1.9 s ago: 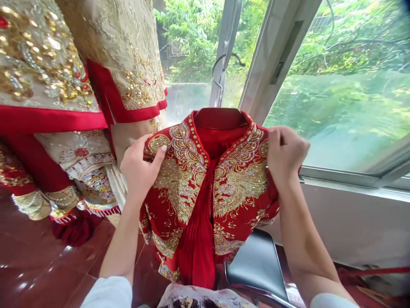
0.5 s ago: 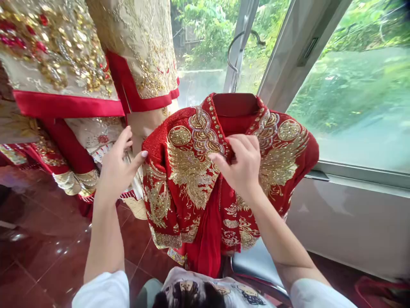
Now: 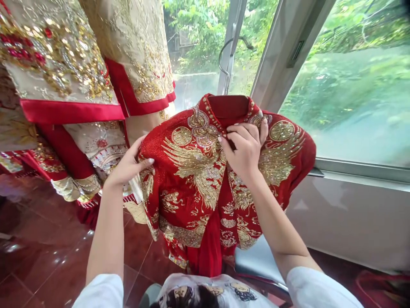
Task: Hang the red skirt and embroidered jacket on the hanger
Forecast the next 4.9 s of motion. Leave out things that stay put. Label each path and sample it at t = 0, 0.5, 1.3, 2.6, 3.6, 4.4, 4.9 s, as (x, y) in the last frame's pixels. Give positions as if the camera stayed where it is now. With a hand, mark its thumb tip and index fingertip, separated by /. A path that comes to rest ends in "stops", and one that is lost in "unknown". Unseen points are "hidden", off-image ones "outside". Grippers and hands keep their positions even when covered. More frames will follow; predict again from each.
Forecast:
red jacket with gold embroidery: (221, 171) (225, 170) (220, 163) (219, 160) (213, 159) stops
left hand: (159, 161)/(152, 135) (159, 149)/(157, 124) (206, 194)/(196, 182) (190, 227)/(191, 235) (202, 243)/(200, 248) (212, 253)/(204, 245) (213, 252)/(206, 245)
right hand: (222, 136)/(222, 141) (288, 115)/(274, 109) (227, 191)/(243, 178) (225, 225)/(226, 225) (223, 261)/(223, 241) (226, 258)/(227, 246) (225, 259)/(227, 247)

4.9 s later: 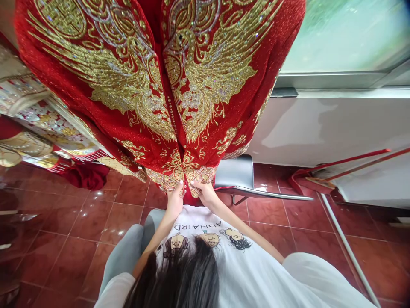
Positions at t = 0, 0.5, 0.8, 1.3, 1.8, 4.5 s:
red jacket with gold embroidery: (172, 90) (172, 94) (172, 96) (173, 93) (173, 91) (162, 100)
left hand: (182, 180)/(177, 177) (183, 180)/(175, 174) (183, 182)/(174, 176) (180, 182)/(174, 178) (181, 182)/(174, 176) (124, 154)/(124, 145)
right hand: (190, 183)/(194, 174) (188, 180)/(192, 175) (186, 182)/(190, 178) (192, 189)/(191, 192) (184, 184)/(187, 189) outside

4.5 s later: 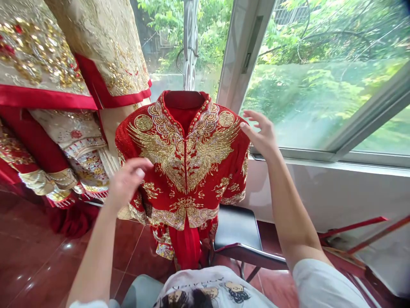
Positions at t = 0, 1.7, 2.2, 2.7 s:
left hand: (156, 194)/(155, 187) (184, 132)/(182, 140) (187, 195)/(187, 204) (194, 203)/(192, 201)

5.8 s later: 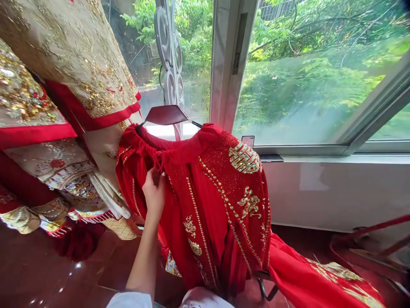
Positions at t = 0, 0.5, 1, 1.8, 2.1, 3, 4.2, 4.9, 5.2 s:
red pleated skirt: (195, 205) (197, 206) (194, 208) (192, 217) (181, 228) (195, 231) (194, 224) (196, 217) (196, 222)
left hand: (164, 173)/(159, 169) (175, 230)/(174, 239) (158, 180)/(162, 167) (154, 176)/(160, 173) (156, 185)/(148, 193) unknown

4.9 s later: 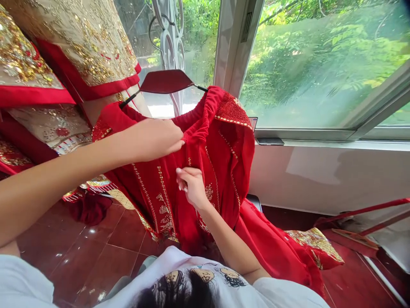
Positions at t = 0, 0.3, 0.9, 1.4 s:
red pleated skirt: (183, 175) (182, 178) (180, 178) (179, 186)
left hand: (180, 143)/(168, 149) (175, 149)/(159, 159) (119, 131)/(98, 125) (102, 133)/(109, 130)
right hand: (177, 169)/(180, 183) (196, 164)/(196, 170) (232, 110)/(229, 111) (243, 126)/(239, 123)

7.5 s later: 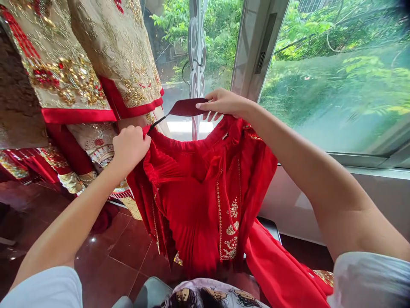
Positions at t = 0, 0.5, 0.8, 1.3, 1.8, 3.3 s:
red pleated skirt: (195, 197) (198, 194) (195, 194) (198, 195) (199, 193) (203, 184)
left hand: (147, 137)/(143, 138) (165, 109)/(162, 120) (146, 117)/(144, 122) (146, 126)/(148, 129) (147, 130)/(142, 144) (167, 124)/(161, 126)
right hand: (195, 112)/(204, 114) (193, 110)/(201, 112) (194, 108)/(201, 114) (165, 140)/(168, 143) (216, 108)/(213, 104) (248, 102)/(239, 108)

